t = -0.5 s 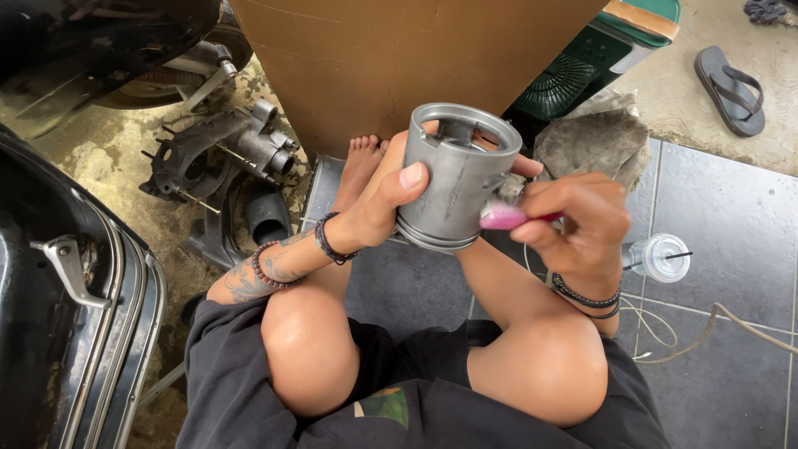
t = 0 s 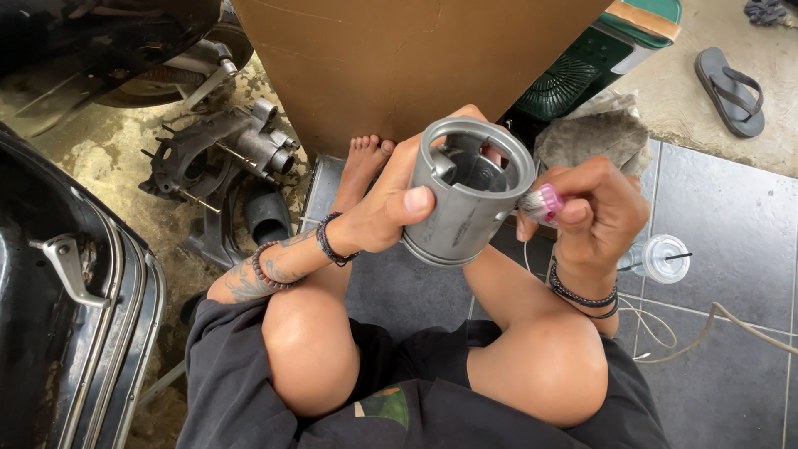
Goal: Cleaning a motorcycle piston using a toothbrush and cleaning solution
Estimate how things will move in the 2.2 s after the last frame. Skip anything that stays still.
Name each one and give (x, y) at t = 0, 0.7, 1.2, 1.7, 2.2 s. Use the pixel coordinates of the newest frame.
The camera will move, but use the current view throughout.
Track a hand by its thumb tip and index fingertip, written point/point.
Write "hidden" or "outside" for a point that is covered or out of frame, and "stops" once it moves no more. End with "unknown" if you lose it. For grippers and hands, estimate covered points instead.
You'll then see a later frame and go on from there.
pink toothbrush: (546, 203) (534, 199) (523, 213) (486, 244) (492, 238)
left hand: (432, 192)/(499, 143) (434, 162)/(514, 126) (408, 141)/(453, 150) (422, 142)/(481, 149) (420, 141)/(493, 154)
right hand: (571, 215)/(546, 202) (551, 218)/(548, 203) (530, 228)/(527, 219) (496, 247)/(515, 234) (498, 243)/(518, 230)

